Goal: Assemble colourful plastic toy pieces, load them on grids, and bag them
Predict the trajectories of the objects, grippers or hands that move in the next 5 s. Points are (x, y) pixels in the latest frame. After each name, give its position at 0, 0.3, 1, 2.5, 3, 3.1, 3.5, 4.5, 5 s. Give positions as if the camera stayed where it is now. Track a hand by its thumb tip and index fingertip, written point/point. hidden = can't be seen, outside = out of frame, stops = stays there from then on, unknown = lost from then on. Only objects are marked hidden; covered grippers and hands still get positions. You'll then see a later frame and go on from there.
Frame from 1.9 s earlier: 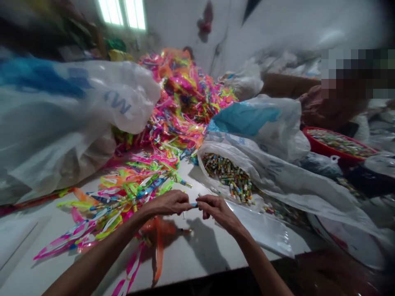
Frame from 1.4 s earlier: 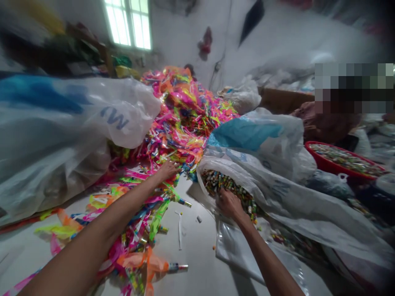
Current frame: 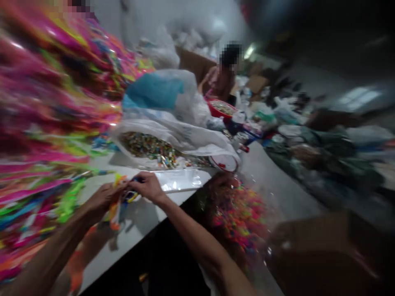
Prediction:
bunch of colourful plastic toy pieces: (117, 201) (122, 210) (110, 235) (107, 227) (98, 227) (107, 222) (114, 217) (100, 232) (96, 236)
right hand: (128, 183)/(132, 185) (144, 177)/(145, 181) (140, 202)/(141, 195) (130, 217)/(127, 214) (131, 203)/(131, 203) (123, 210)/(125, 207) (125, 201)/(131, 200) (130, 201)/(132, 205) (124, 206)/(127, 211)

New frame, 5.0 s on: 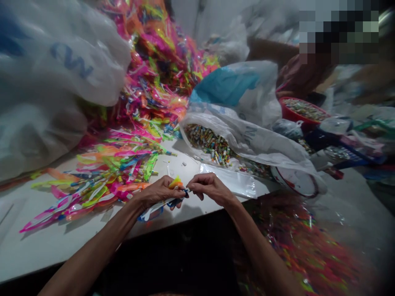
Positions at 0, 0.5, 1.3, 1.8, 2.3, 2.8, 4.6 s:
bunch of colourful plastic toy pieces: (167, 199) (153, 189) hidden hidden hidden hidden hidden
orange and white plastic toy: hidden (148, 212) (161, 200) (162, 204) (160, 207) (159, 208) (169, 161)
small metallic cylinder: hidden hidden (194, 170) (186, 174) (184, 178) (185, 180) (186, 165)
left hand: (186, 193)/(185, 199) (173, 184)/(164, 190) (180, 178)/(182, 178) (182, 184)/(179, 189) (182, 190)/(179, 193) (182, 192)/(179, 197) (174, 173)/(173, 179)
right hand: (189, 185)/(188, 189) (192, 167)/(190, 164) (197, 163)/(197, 160) (189, 169)/(191, 166) (187, 174)/(189, 170) (189, 176)/(190, 171) (215, 157)/(213, 153)

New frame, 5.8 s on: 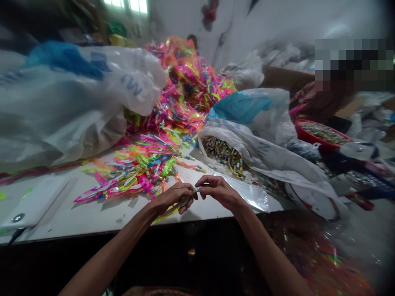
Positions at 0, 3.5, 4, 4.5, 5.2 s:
left hand: (191, 196)/(196, 200) outside outside outside/(46, 295) (44, 224)/(56, 208)
right hand: (200, 191)/(197, 188) (93, 219)/(96, 213) (93, 219)/(97, 212) (93, 220)/(98, 212) (58, 236)/(73, 209)

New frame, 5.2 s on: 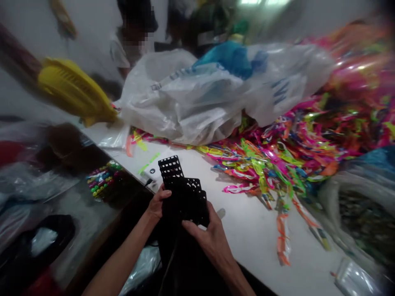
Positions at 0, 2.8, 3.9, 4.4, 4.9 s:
stack of black plastic grids: (183, 196) (195, 165) stops

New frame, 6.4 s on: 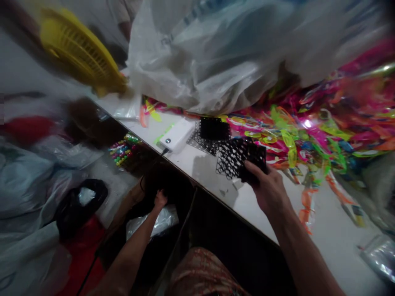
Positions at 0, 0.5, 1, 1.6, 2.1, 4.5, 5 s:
stack of black plastic grids: (242, 160) (215, 127) stops
right hand: (244, 158)/(247, 156) (234, 158)/(242, 147) (234, 202)/(235, 196) (223, 132)/(220, 134) (212, 210)/(213, 204) unknown

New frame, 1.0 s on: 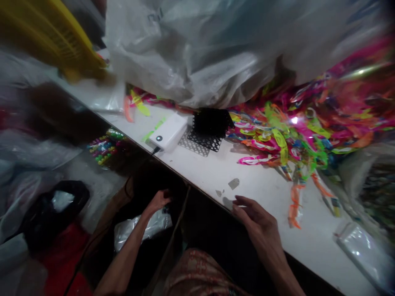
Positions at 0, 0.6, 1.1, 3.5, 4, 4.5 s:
left hand: (175, 197)/(172, 198) (177, 196)/(178, 201) (150, 256)/(154, 247) unknown
right hand: (234, 206)/(233, 198) (227, 131)/(222, 133) (210, 214)/(209, 206) unknown

